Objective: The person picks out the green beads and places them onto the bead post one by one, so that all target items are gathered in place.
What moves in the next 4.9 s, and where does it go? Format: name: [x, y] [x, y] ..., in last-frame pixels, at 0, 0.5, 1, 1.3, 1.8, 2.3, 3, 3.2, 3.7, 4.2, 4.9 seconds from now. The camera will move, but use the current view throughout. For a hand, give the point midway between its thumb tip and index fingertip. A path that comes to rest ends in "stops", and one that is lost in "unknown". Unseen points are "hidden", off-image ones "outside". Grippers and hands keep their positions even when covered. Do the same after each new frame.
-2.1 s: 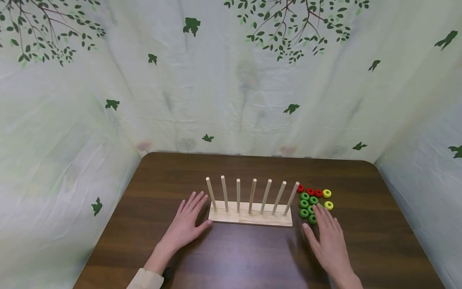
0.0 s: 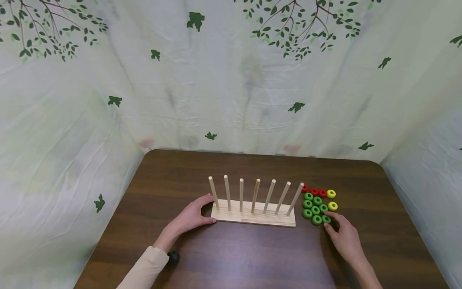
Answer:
green ring bead: [326, 219] [326, 219] [327, 220] [326, 217] [323, 211] [321, 205] [324, 191] [326, 186] [326, 176] [314, 169] [288, 166]
right hand: [317, 218] [317, 219] [317, 218] [318, 216] [314, 209] [312, 203] [317, 190] [319, 186] [319, 177] [307, 171] [281, 168]

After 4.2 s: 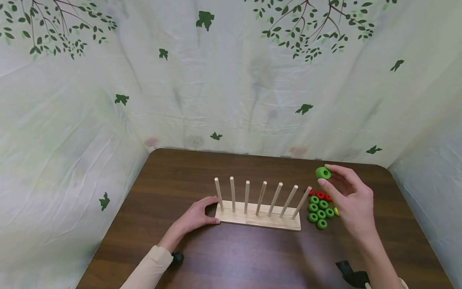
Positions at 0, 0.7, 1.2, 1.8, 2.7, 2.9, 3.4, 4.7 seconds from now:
green ring bead: [323, 173] [297, 169] [280, 167] [262, 166] [236, 169] [231, 170] [220, 173] [219, 192]
right hand: [316, 175] [289, 171] [273, 170] [254, 168] [227, 172] [223, 174] [212, 176] [210, 182]

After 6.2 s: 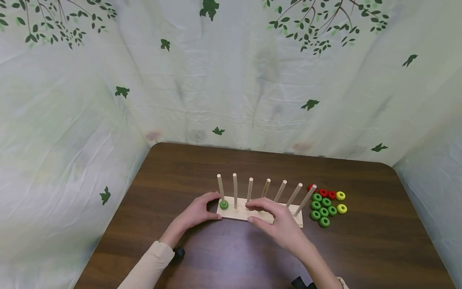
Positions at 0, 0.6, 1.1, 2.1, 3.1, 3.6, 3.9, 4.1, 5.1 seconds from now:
green ring bead: [324, 222] [324, 222] [324, 222] [324, 222] [321, 223] [323, 225] [327, 224] [329, 222] [332, 206]
right hand: [240, 212] [270, 222] [299, 223] [317, 212] [311, 219] [312, 223] [317, 222] [318, 220] [322, 205]

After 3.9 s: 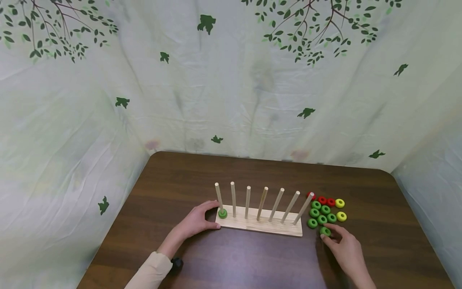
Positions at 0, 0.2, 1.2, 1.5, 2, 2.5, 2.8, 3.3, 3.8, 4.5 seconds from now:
green ring bead: [325, 232] [327, 230] [329, 214] [327, 211] [328, 199] [314, 190] [304, 183] [286, 177] [269, 174] [250, 172]
right hand: [316, 230] [318, 228] [321, 213] [320, 211] [320, 199] [306, 191] [295, 186] [278, 180] [262, 178] [241, 175]

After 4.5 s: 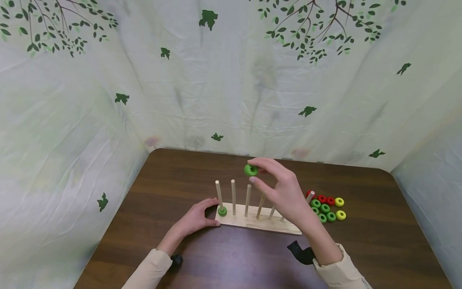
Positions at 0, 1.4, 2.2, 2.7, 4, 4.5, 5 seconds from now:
green ring bead: [251, 170] [218, 173] [217, 183] [217, 185] [221, 209] stops
right hand: [242, 173] [210, 177] [209, 186] [209, 187] [218, 213] [234, 228] [256, 230]

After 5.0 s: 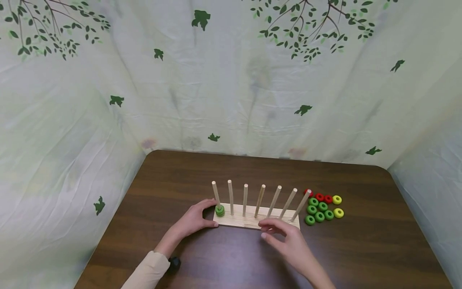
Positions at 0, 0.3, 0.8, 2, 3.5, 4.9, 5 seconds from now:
green ring bead: [310, 220] [310, 220] [310, 220] [310, 217] [307, 219] [317, 197] [317, 195]
right hand: [253, 230] [266, 230] [287, 229] [301, 215] [299, 216] [309, 196] [309, 195]

